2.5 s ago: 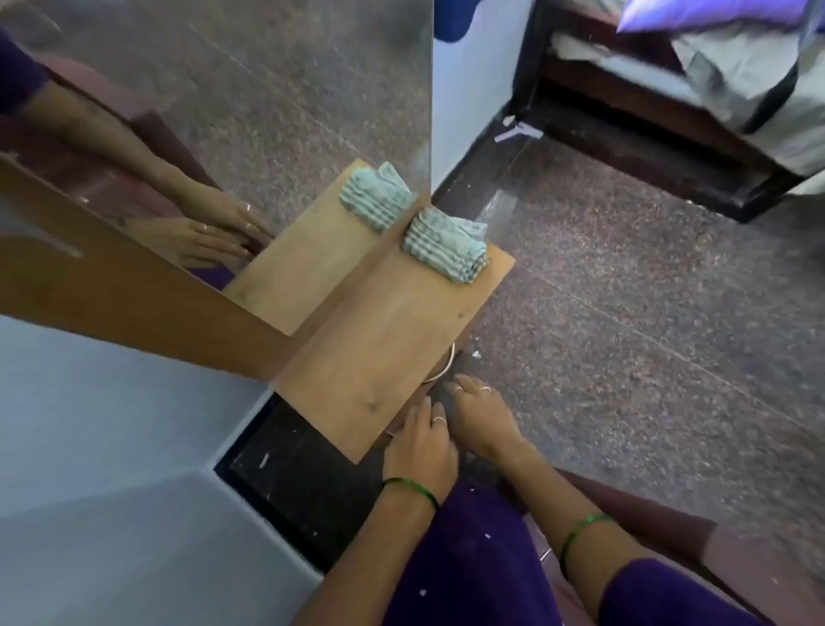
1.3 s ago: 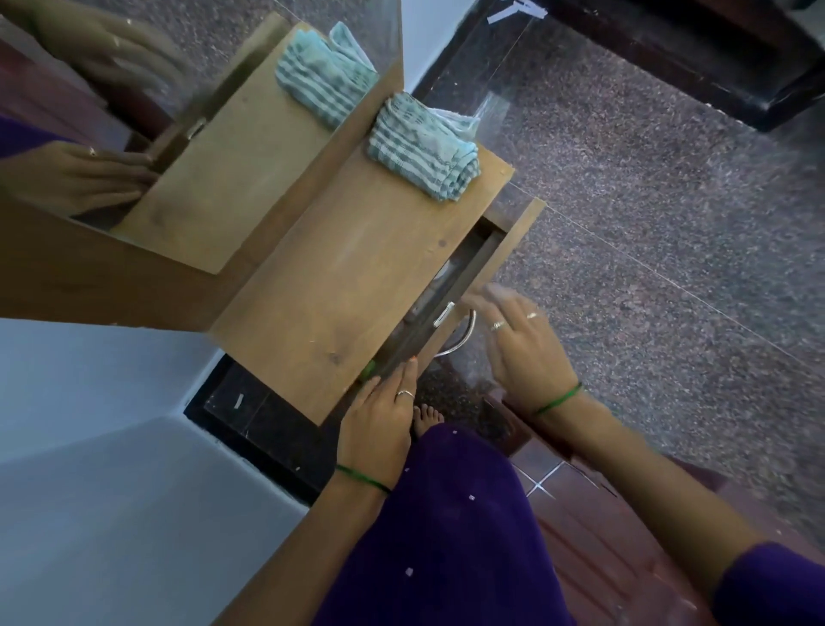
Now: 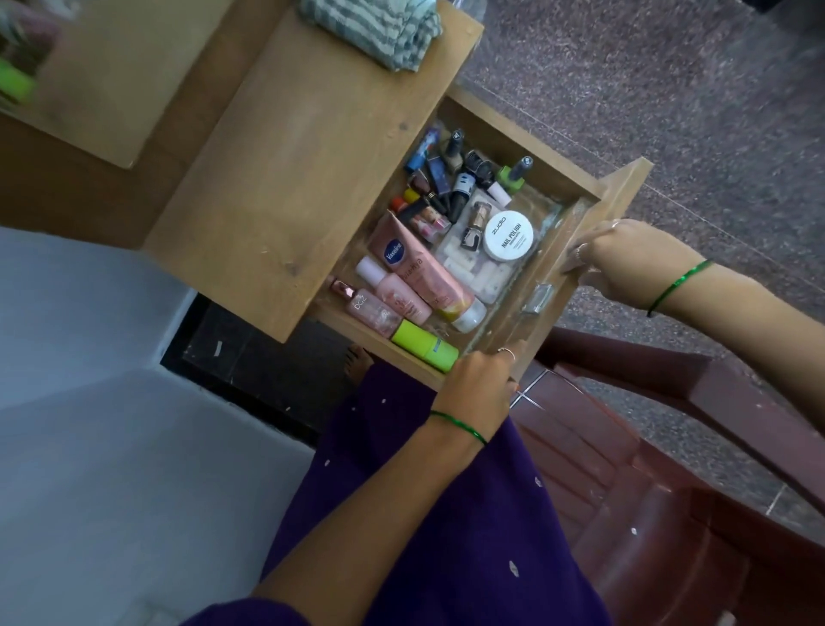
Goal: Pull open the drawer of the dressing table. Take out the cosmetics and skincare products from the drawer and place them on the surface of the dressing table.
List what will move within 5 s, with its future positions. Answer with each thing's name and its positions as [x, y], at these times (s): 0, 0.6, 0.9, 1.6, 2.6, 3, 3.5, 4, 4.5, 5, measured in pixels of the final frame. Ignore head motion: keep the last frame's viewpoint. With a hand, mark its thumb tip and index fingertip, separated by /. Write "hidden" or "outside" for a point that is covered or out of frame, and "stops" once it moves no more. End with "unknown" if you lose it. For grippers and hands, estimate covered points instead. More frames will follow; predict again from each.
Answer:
wooden drawer: [474, 252] [470, 277] stops
pink Vaseline tube: [423, 271] [423, 271] [413, 269] [436, 269] [137, 193] [137, 190] [126, 189] [124, 179] [125, 194] [124, 196]
pink bottle with white cap: [394, 290] [394, 290] [394, 290] [394, 290] [391, 285] [405, 297] [309, 175] [210, 158] [196, 147] [202, 156]
left hand: [514, 377]/[520, 335] [425, 312]/[440, 300] [374, 309]/[382, 278] [449, 306]/[418, 253] [221, 224]/[149, 203] [219, 222]/[149, 199] [209, 219]/[124, 193] [227, 222]/[135, 197] [234, 236]/[130, 234] [280, 277]/[194, 281]
right hand: [581, 277]/[575, 267] [439, 272]/[442, 254] [408, 282]/[430, 258] [432, 277]/[425, 260] [388, 292]/[399, 264] [406, 300]/[411, 286] [321, 208]/[295, 150] [228, 175]/[213, 138] [230, 178]/[216, 140] [250, 186]/[231, 152]

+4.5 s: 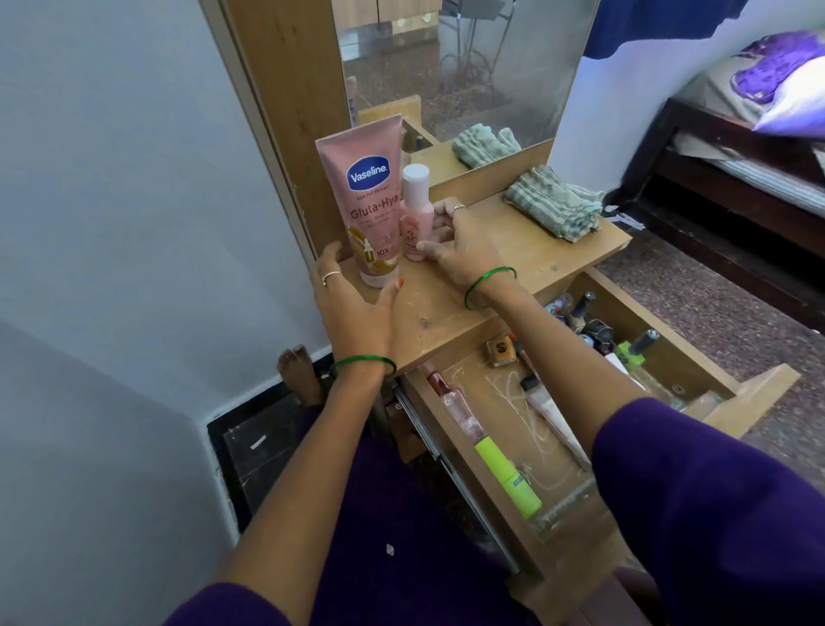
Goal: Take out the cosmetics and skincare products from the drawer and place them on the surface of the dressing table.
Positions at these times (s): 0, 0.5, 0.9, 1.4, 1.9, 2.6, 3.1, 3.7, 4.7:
pink glass perfume bottle: [458, 407] [458, 407] [458, 407] hidden hidden hidden [383, 294] [370, 278] [369, 280]
lime green bottle: [508, 476] [508, 476] [508, 476] [506, 474] [526, 466] [548, 441] [531, 298] [468, 233] [440, 214]
left hand: [401, 276]/[340, 243] [420, 314]/[361, 283] [482, 371]/[486, 369] [472, 394]/[465, 371] [475, 387]/[470, 371] [513, 369]/[494, 324] [421, 294]/[383, 267] [402, 281]/[358, 254] [400, 282]/[348, 250]
right hand: [417, 248]/[424, 222] [425, 260]/[429, 232] [505, 351]/[510, 345] [499, 485]/[509, 458] [516, 455]/[539, 440] [529, 443]/[558, 431] [510, 305]/[535, 291] [454, 244]/[472, 219] [488, 246]/[491, 217]

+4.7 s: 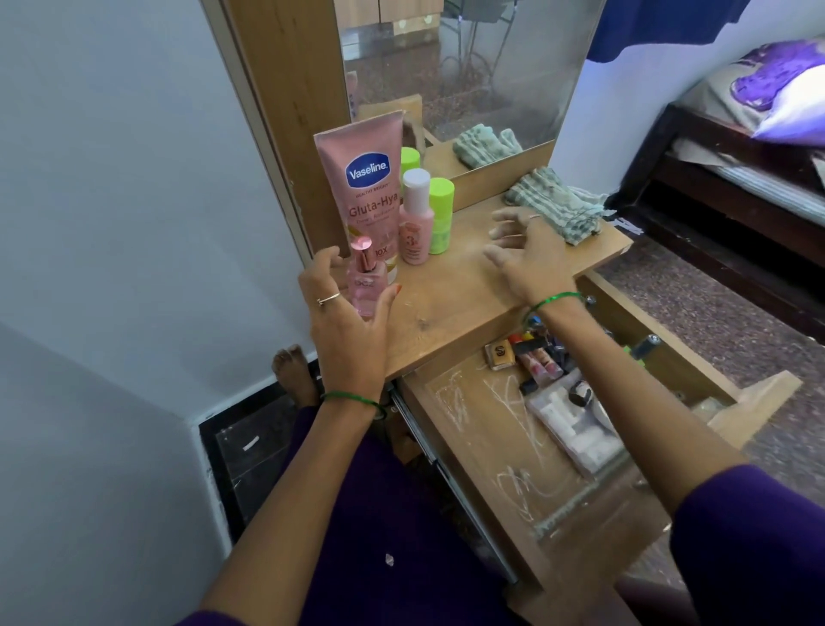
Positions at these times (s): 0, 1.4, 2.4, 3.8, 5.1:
yellow nail polish with black cap: [500, 354] [512, 368] [455, 263] [421, 267] [419, 263]
left hand: [398, 283]/[345, 249] [529, 382]/[516, 334] [484, 277]/[452, 249] [432, 292]/[401, 246] [431, 302]/[402, 249]
right hand: [488, 247]/[491, 218] [544, 356]/[528, 347] [525, 350]/[518, 334] [459, 260]/[460, 241] [445, 279]/[451, 272]

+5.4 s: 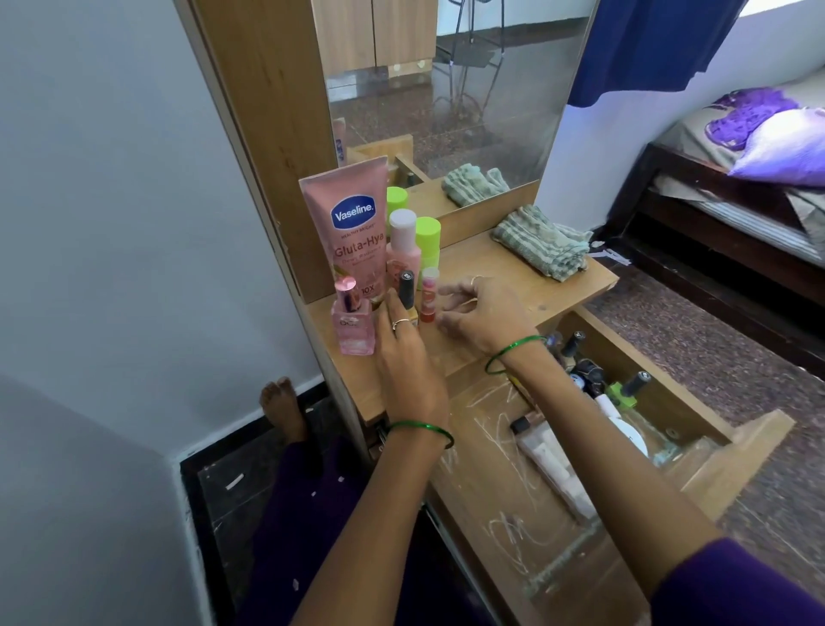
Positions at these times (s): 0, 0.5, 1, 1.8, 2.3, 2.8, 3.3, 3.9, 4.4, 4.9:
yellow lip balm with pink cap: [533, 392] [533, 392] [533, 388] [536, 370] [406, 338] [411, 331] [408, 328] [399, 320] stops
brown bottle with wide dark cap: [581, 422] [581, 422] [581, 422] [568, 414] [541, 332] [455, 292] [446, 291] stops
left hand: [415, 339]/[388, 288] [484, 390]/[466, 336] [514, 401]/[539, 386] [541, 381]/[544, 375] [416, 339]/[397, 332] [421, 346]/[404, 348] [421, 345]/[407, 349] [409, 350]/[408, 347] stops
right hand: [442, 316]/[436, 295] [615, 380]/[601, 366] [617, 432]/[574, 396] [565, 424]/[560, 397] [525, 342]/[537, 328] [446, 297]/[447, 282] [458, 313]/[456, 288] [606, 370]/[595, 357] [572, 395]/[551, 396] [574, 385]/[538, 372]

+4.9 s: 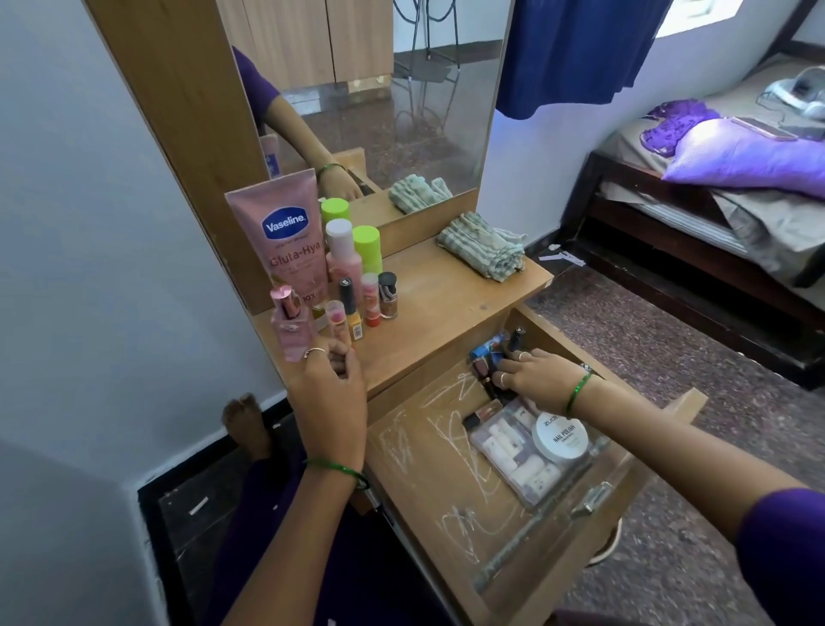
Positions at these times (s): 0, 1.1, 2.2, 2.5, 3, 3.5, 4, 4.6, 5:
black bottle with white label: hidden [408, 269] [387, 255] stops
dark nail polish with black cap: [485, 376] [485, 376] hidden hidden [473, 380] [300, 359] stops
small blue spray bottle: [497, 366] [497, 366] [497, 366] [497, 366] [471, 361] [439, 353] [397, 343] [336, 352] [331, 348]
left hand: [350, 353]/[351, 353] [351, 354]/[352, 353] [483, 390]/[501, 377] [460, 413]/[477, 404] [477, 381]/[479, 363] [304, 359]/[293, 337] [308, 363]/[298, 343] [313, 366]/[295, 339] [312, 371]/[290, 341]
right hand: [519, 380]/[486, 370] [415, 267]/[417, 255] [545, 334]/[532, 335] [535, 355]/[521, 357] [511, 379]/[487, 365] [502, 369]/[490, 357] [394, 348]/[400, 348] [338, 360]/[336, 337] [344, 361]/[336, 338]

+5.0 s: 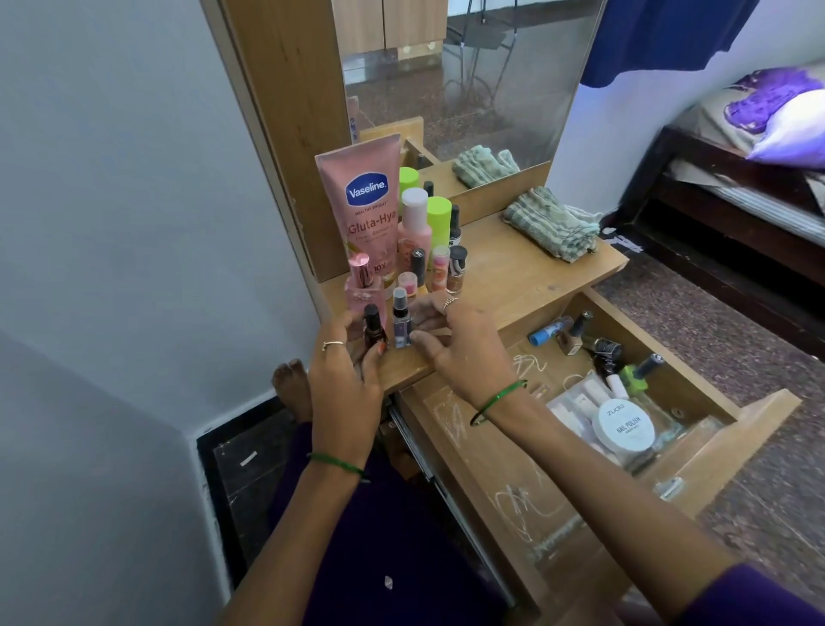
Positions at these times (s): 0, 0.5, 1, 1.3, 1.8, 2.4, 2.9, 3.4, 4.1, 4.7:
blue lip balm: [548, 332] [548, 332] [547, 333] [551, 339] [556, 349] [477, 347] [452, 308] [455, 311] [455, 304] [449, 297]
gold nail polish with dark cap: [575, 333] [575, 331] [575, 328] [602, 315] [620, 301] [593, 306] [494, 265] [472, 257] stops
left hand: [380, 341]/[361, 310] [484, 383]/[486, 350] [543, 355]/[545, 347] [543, 342]/[551, 333] [548, 341]/[547, 336] [519, 372]/[508, 350] [465, 319]/[443, 309] [468, 317]/[453, 324] [462, 319]/[443, 313] [425, 371]/[415, 351]
right hand: [412, 333]/[405, 310] [569, 352]/[566, 340] [564, 323]/[572, 330] [602, 297]/[610, 321] [631, 279]/[628, 314] [604, 275]/[613, 316] [487, 248]/[510, 272] [470, 256]/[473, 254] [466, 322]/[462, 301] [463, 314]/[460, 286]

